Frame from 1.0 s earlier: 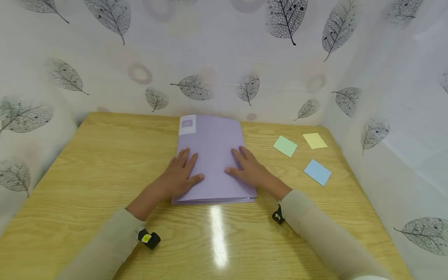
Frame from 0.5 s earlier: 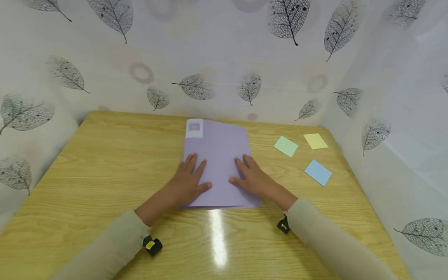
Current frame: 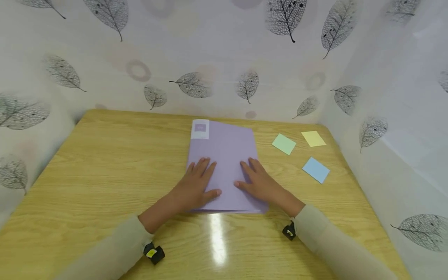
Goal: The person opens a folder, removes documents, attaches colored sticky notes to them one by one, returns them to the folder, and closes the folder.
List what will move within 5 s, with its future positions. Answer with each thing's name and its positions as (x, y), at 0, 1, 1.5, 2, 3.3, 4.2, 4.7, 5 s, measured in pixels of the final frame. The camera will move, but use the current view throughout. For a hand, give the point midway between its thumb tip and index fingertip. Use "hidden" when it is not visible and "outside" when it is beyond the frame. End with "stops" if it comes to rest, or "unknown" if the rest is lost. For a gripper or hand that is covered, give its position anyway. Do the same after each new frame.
purple folder: (225, 166) (223, 164) (226, 161) (223, 156) (177, 159) (174, 159) (174, 157) (174, 165)
left hand: (217, 178) (222, 195) (218, 193) (207, 190) (138, 185) (150, 182) (181, 165) (183, 170)
right hand: (239, 172) (247, 164) (265, 149) (240, 171) (237, 173) (238, 174) unknown

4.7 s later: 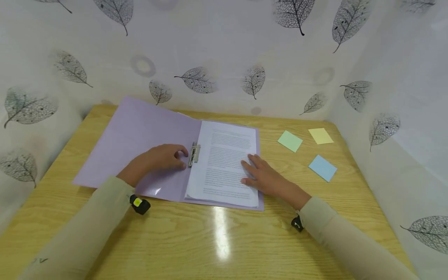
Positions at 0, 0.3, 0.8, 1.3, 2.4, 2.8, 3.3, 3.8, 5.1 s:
purple folder: (178, 154) (179, 162) (178, 166) (177, 167) (177, 166) (178, 165) (176, 166) (176, 166) (171, 165)
left hand: (186, 162) (188, 167) (190, 173) (190, 174) (189, 140) (192, 142) (185, 141) (166, 167) (131, 213)

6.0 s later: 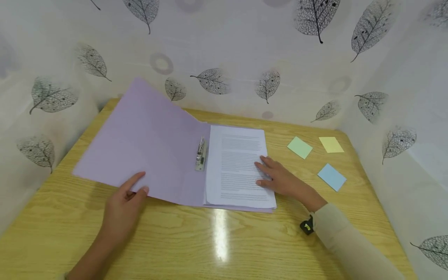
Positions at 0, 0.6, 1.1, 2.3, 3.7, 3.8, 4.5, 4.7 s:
purple folder: (176, 156) (154, 146) (128, 136) (111, 128) stops
left hand: (146, 180) (111, 161) (82, 151) (48, 155) (218, 174) stops

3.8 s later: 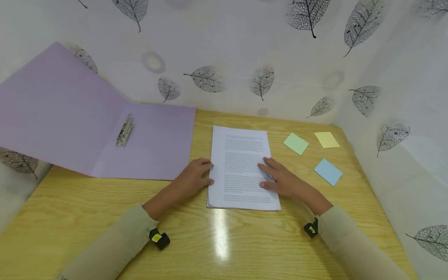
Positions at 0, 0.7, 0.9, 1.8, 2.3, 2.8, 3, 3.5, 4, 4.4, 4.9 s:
green sticky note pad: (295, 143) (295, 143) (292, 142) (293, 142) (293, 149) (289, 156) (288, 156) (288, 156) (272, 141) (240, 144) (234, 147)
right hand: (261, 174) (279, 148) (288, 142) (294, 142) (295, 145) (295, 146) (292, 147) (294, 148) (280, 131) (250, 135) (236, 149)

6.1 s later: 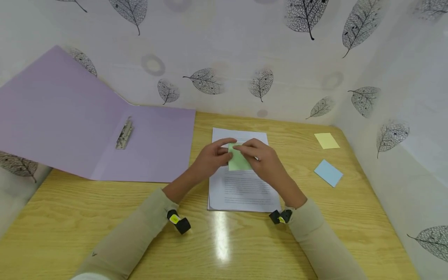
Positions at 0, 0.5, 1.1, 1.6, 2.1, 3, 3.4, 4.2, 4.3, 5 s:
green sticky note pad: (239, 158) (236, 154) (229, 142) (194, 156) (158, 205) stops
single green sticky note: hidden (242, 148) (253, 135) (260, 133) (258, 133) (256, 132) (258, 132) (258, 129) (258, 130) (255, 142)
left hand: (234, 146) (230, 144) (219, 135) (183, 146) (152, 190) (193, 166) (245, 135) (250, 125) (249, 125) (245, 132)
right hand: (238, 151) (248, 144) (262, 135) (269, 132) (266, 133) (265, 133) (265, 133) (249, 144) (247, 145) (264, 133)

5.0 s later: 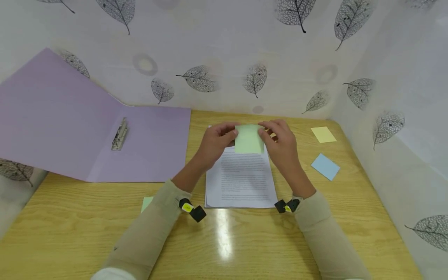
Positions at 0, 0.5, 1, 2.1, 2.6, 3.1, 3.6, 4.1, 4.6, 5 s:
single green sticky note: (249, 138) (236, 166) (224, 184) stops
blue sticky note pad: (326, 166) (326, 166) (326, 166) (326, 166) (326, 166) (326, 166) (326, 166) (326, 166) (321, 165) (317, 173)
left hand: (239, 129) (228, 152) (215, 172) (213, 174) (213, 173) (211, 166) (213, 162) unknown
right hand: (257, 129) (245, 156) (233, 175) (228, 173) (230, 172) (255, 171) (259, 170) (310, 155) (325, 166) (323, 163)

